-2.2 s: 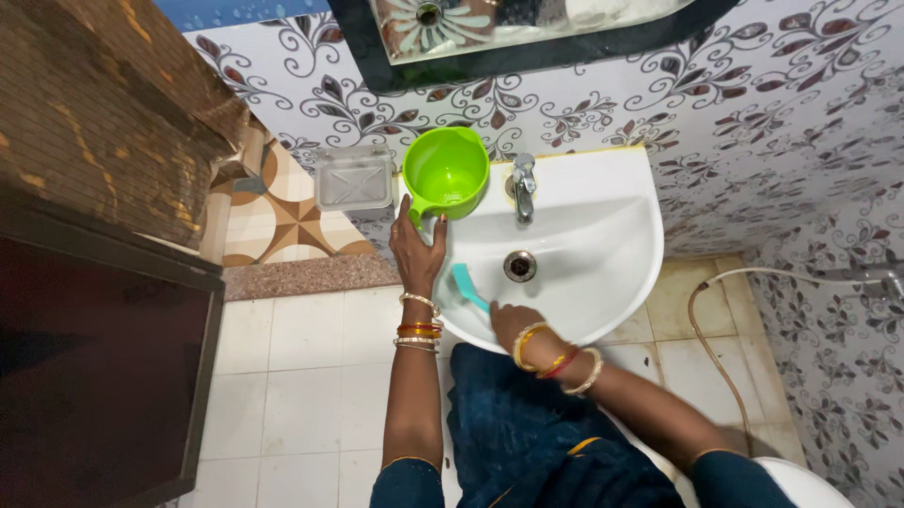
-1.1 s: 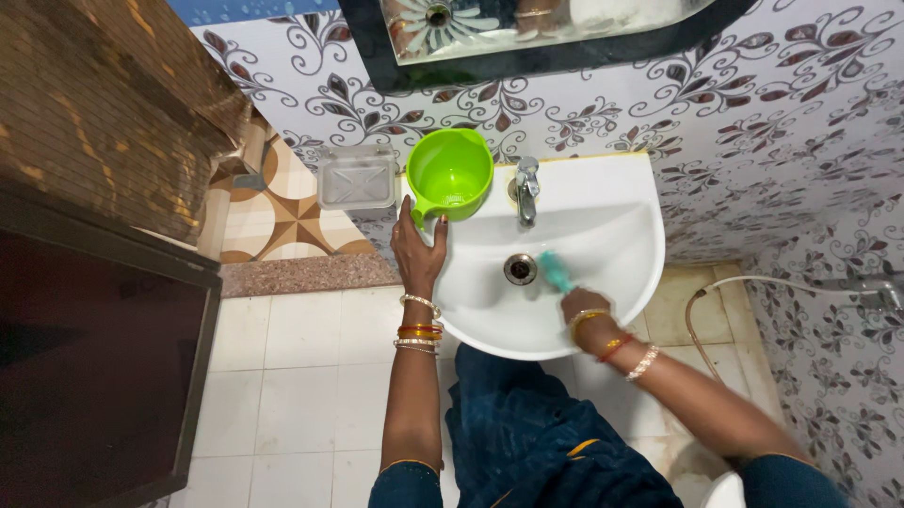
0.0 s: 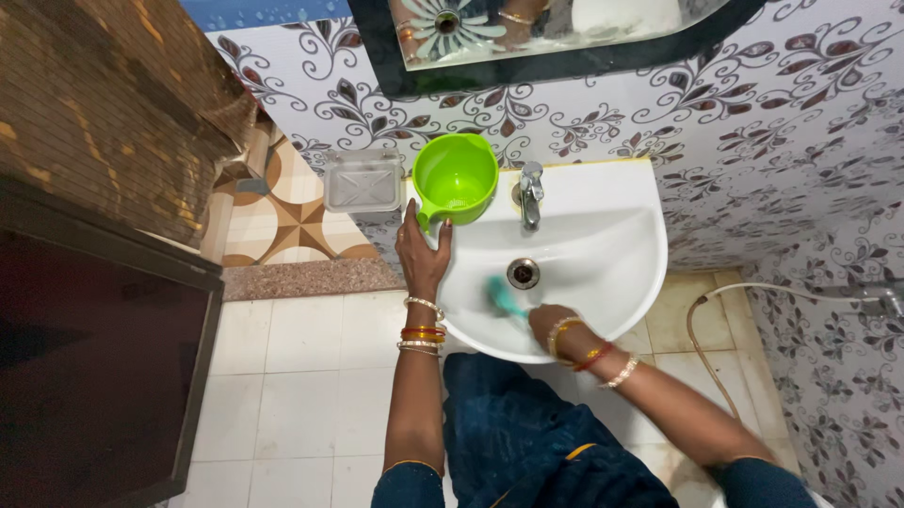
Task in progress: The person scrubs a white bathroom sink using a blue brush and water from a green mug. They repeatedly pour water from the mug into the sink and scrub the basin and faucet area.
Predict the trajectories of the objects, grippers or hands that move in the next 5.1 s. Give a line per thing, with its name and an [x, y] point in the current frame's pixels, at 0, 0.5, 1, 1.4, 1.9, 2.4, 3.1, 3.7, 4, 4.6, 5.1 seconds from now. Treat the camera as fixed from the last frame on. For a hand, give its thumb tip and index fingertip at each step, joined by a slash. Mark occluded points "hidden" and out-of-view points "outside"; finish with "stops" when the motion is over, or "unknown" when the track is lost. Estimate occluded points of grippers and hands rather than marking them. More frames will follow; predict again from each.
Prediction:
turquoise blue scrub brush: [525, 315] [476, 302] [604, 313] [573, 319] [483, 307] [566, 308] [564, 314] [629, 298] [504, 326] [526, 323] [627, 235]
right hand: [539, 326]/[539, 326] [495, 323]/[494, 316] [621, 331]/[622, 331] [597, 329]/[597, 331] [504, 326]/[501, 315] [581, 324]/[586, 322] [582, 329]/[580, 323] [648, 307]/[648, 307] [536, 345]/[518, 325] [540, 341]/[545, 328] [638, 233]/[638, 233]

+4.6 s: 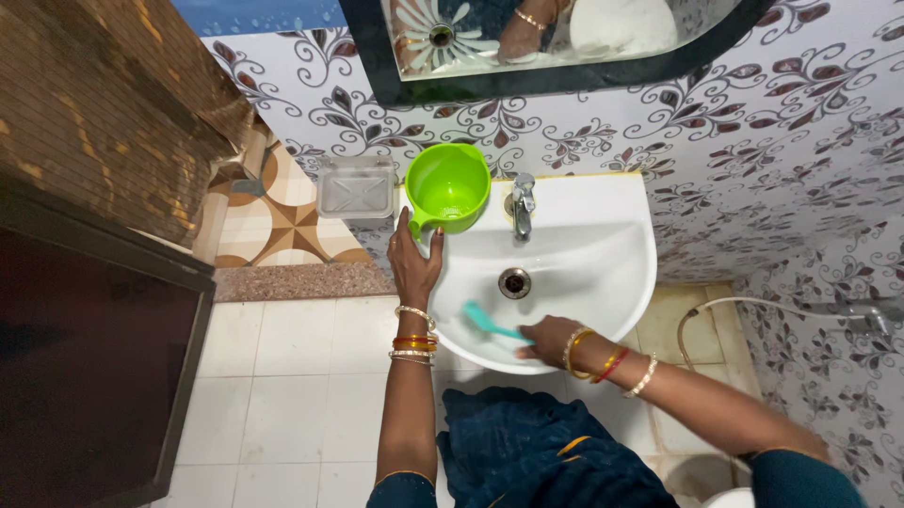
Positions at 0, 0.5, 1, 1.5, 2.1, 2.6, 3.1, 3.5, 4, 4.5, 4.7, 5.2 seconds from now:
turquoise blue scrub brush: [513, 334] [614, 250] [625, 260] [513, 261] [502, 265] [602, 267] [565, 267] [558, 272] [590, 256] [543, 274] [506, 290] [613, 249]
right hand: [527, 353]/[532, 340] [624, 248]/[625, 248] [622, 271]/[640, 270] [519, 270]/[534, 271] [503, 274]/[523, 276] [603, 276]/[617, 274] [574, 267]/[579, 270] [564, 273]/[571, 266] [597, 246]/[597, 251] [540, 280]/[554, 269] [518, 298]/[518, 283] [616, 296]/[627, 259]

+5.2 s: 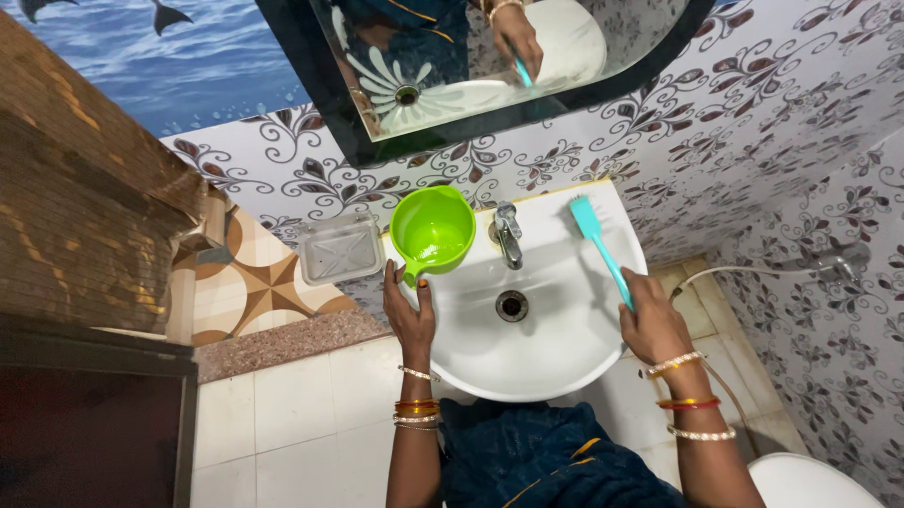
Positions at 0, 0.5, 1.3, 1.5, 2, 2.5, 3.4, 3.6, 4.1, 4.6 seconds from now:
turquoise blue scrub brush: [610, 262] [591, 239] [556, 248] [595, 228] [559, 241] [542, 248] [542, 278] [539, 243] stops
right hand: [623, 307]/[625, 270] [601, 284]/[603, 241] [572, 271]/[572, 250] [598, 250]/[604, 229] [569, 267]/[571, 251] [555, 276]/[555, 252] [554, 317]/[554, 281] [551, 274]/[552, 243] [551, 284]/[554, 252] [546, 279]/[551, 250]

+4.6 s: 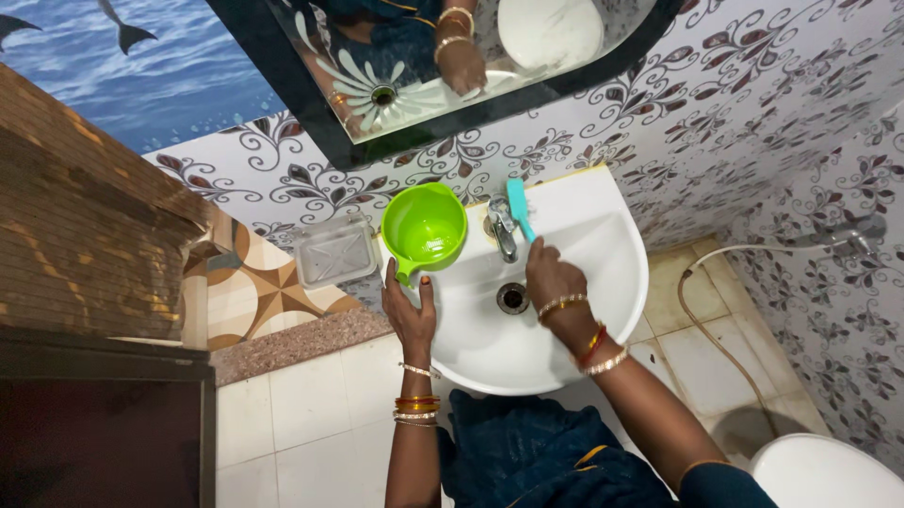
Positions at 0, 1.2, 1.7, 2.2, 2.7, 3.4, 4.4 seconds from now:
turquoise blue scrub brush: [533, 240] [533, 240] [531, 237] [533, 237] [533, 239] [539, 266] [532, 239]
right hand: [544, 270]/[547, 240] [547, 269]/[546, 240] [542, 262]/[543, 234] [544, 263]/[544, 236] [546, 271]/[546, 242] [553, 299]/[552, 265] [541, 267]/[544, 238]

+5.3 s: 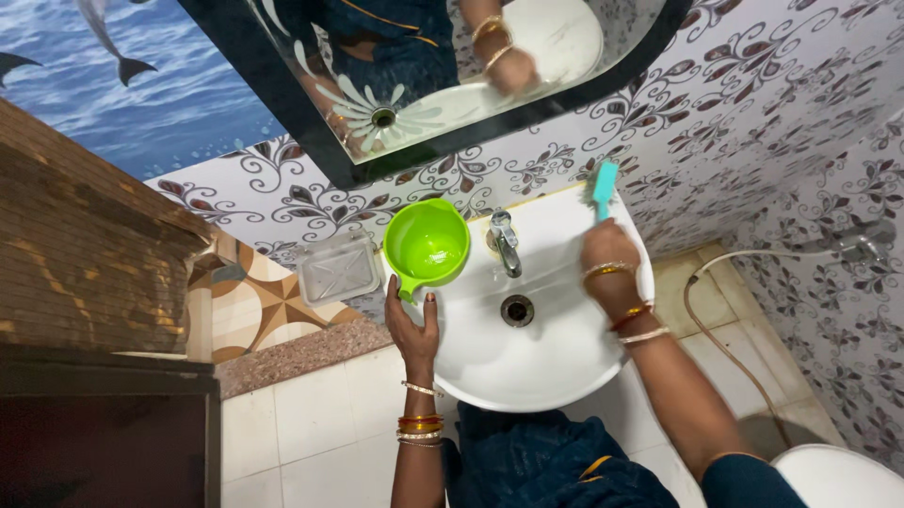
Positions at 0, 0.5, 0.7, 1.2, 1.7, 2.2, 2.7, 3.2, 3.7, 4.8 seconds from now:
turquoise blue scrub brush: [603, 220] [566, 244] [533, 250] [584, 257] [573, 235] [595, 225] [584, 231] [588, 225] [586, 229] [566, 235]
right hand: [604, 236]/[610, 226] [582, 257]/[580, 246] [536, 280]/[544, 255] [579, 277]/[585, 251] [562, 243]/[574, 227] [591, 229]/[599, 215] [576, 238]/[586, 223] [578, 233]/[590, 217] [578, 235]/[589, 218] [551, 244]/[560, 229]

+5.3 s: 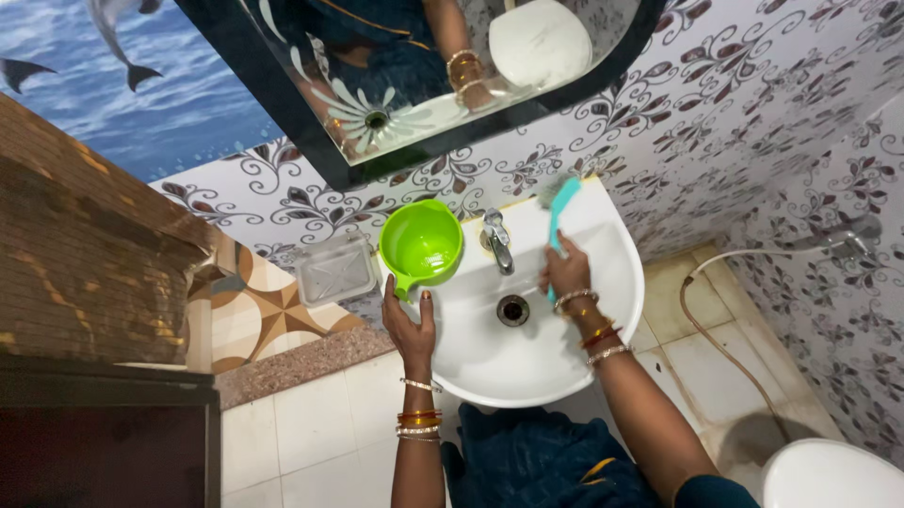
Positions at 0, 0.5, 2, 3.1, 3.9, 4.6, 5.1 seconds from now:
turquoise blue scrub brush: [554, 237] [590, 245] [601, 215] [539, 204] [564, 187] [532, 197] [520, 199]
right hand: [545, 249]/[553, 230] [588, 265]/[595, 238] [621, 228]/[608, 203] [545, 194]/[546, 194] [566, 172]/[567, 173] [539, 185]/[541, 188] [522, 190]/[529, 187]

